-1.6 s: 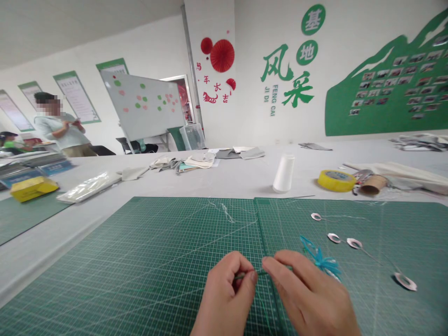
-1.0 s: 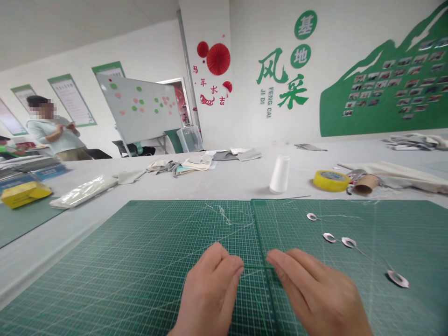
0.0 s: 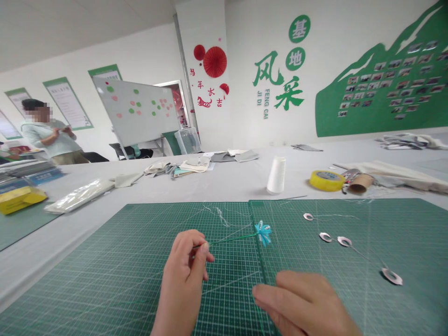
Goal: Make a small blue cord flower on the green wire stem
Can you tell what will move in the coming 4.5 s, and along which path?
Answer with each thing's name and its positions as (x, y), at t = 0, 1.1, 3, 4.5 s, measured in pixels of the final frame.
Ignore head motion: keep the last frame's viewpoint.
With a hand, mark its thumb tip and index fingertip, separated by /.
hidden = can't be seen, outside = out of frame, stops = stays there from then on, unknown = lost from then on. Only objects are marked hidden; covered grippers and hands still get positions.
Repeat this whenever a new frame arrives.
blue cord flower on green wire stem: (251, 235) (265, 240) (247, 237) (243, 227)
left hand: (206, 243)/(208, 250) (213, 244)/(215, 256) (204, 245)/(209, 259) (197, 237)/(198, 247)
right hand: (269, 294)/(257, 303) (296, 266)/(283, 260) unknown

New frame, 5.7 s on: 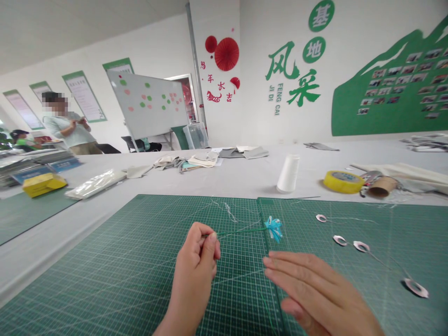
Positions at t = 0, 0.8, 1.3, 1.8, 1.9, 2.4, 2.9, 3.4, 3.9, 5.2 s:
blue cord flower on green wire stem: (260, 229) (249, 211) (252, 211) (297, 241) (296, 243) (295, 254) (291, 252) (291, 248) (305, 234) (298, 236)
left hand: (215, 232)/(215, 243) (210, 228)/(203, 235) (212, 228)/(205, 238) (234, 239)/(227, 249) (235, 240)/(230, 251) (245, 252)/(244, 265) (240, 255)/(248, 268) (238, 250)/(246, 261) (229, 239)/(234, 252) (254, 265)/(251, 285)
right hand: (284, 304)/(266, 278) (306, 258)/(309, 269) unknown

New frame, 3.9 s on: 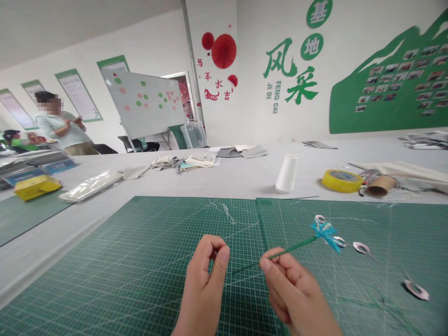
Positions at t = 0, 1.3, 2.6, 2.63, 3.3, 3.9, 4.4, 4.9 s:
blue cord flower on green wire stem: (305, 242) (298, 243) (289, 245) (289, 246) (310, 270) (319, 274) (249, 229) outside
left hand: (227, 247)/(231, 261) (252, 275)/(249, 296) (240, 268)/(242, 286) (240, 269)/(243, 286) (246, 277)/(256, 296) (249, 279)/(258, 294) (215, 248)/(221, 251) (236, 293)/(238, 309)
right hand: (261, 256)/(262, 271) (253, 274)/(255, 293) (256, 292)/(247, 297) (256, 292)/(246, 296) (266, 279)/(257, 272) (267, 275)/(259, 277) (269, 282)/(259, 279) (301, 250)/(299, 257)

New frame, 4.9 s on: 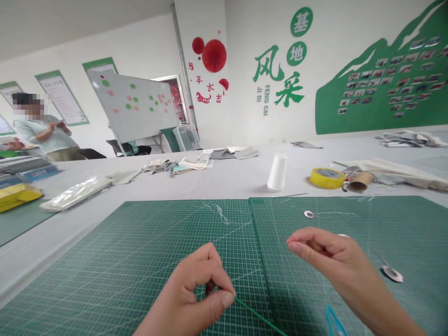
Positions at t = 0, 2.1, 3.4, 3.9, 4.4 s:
blue cord flower on green wire stem: (286, 333) (279, 308) (247, 216) (236, 217) (243, 244)
left hand: (228, 288)/(230, 304) (216, 272)/(229, 286) (199, 239)/(201, 252) (199, 252)/(208, 249) (197, 264)/(221, 256)
right hand: (288, 242)/(287, 250) (294, 257)/(290, 256) unknown

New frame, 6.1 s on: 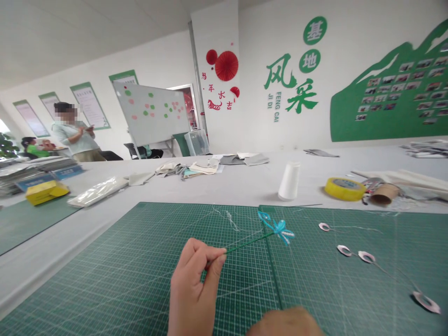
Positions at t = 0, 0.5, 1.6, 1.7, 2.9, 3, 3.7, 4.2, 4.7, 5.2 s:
blue cord flower on green wire stem: (265, 236) (271, 269) (317, 271) (327, 277) (309, 253) (308, 253) (316, 251) (314, 245) (314, 242) (306, 244)
left hand: (220, 254)/(227, 259) (216, 264)/(234, 264) (249, 264)/(247, 271) (256, 269)/(252, 277) (254, 260)/(260, 268) (255, 263)/(261, 270) (264, 279)/(274, 294) (274, 278)/(277, 283) (249, 286)/(257, 296) (269, 283)/(272, 305)

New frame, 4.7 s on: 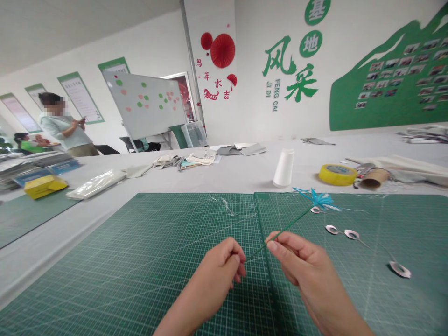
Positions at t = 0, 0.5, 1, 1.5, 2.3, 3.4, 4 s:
blue cord flower on green wire stem: (300, 217) (292, 219) (285, 214) (288, 221) (289, 286) (324, 255) (298, 230)
left hand: (240, 258)/(246, 266) (256, 254)/(258, 272) (249, 247)/(252, 258) (243, 247)/(246, 265) (229, 252)/(234, 269) (247, 251)/(244, 262) (241, 243)/(239, 253)
right hand: (267, 239)/(265, 248) (259, 250)/(258, 261) (259, 248)/(254, 254) (260, 260)/(253, 271) (287, 241)/(283, 247) (270, 255)/(270, 264) (257, 275)/(248, 286)

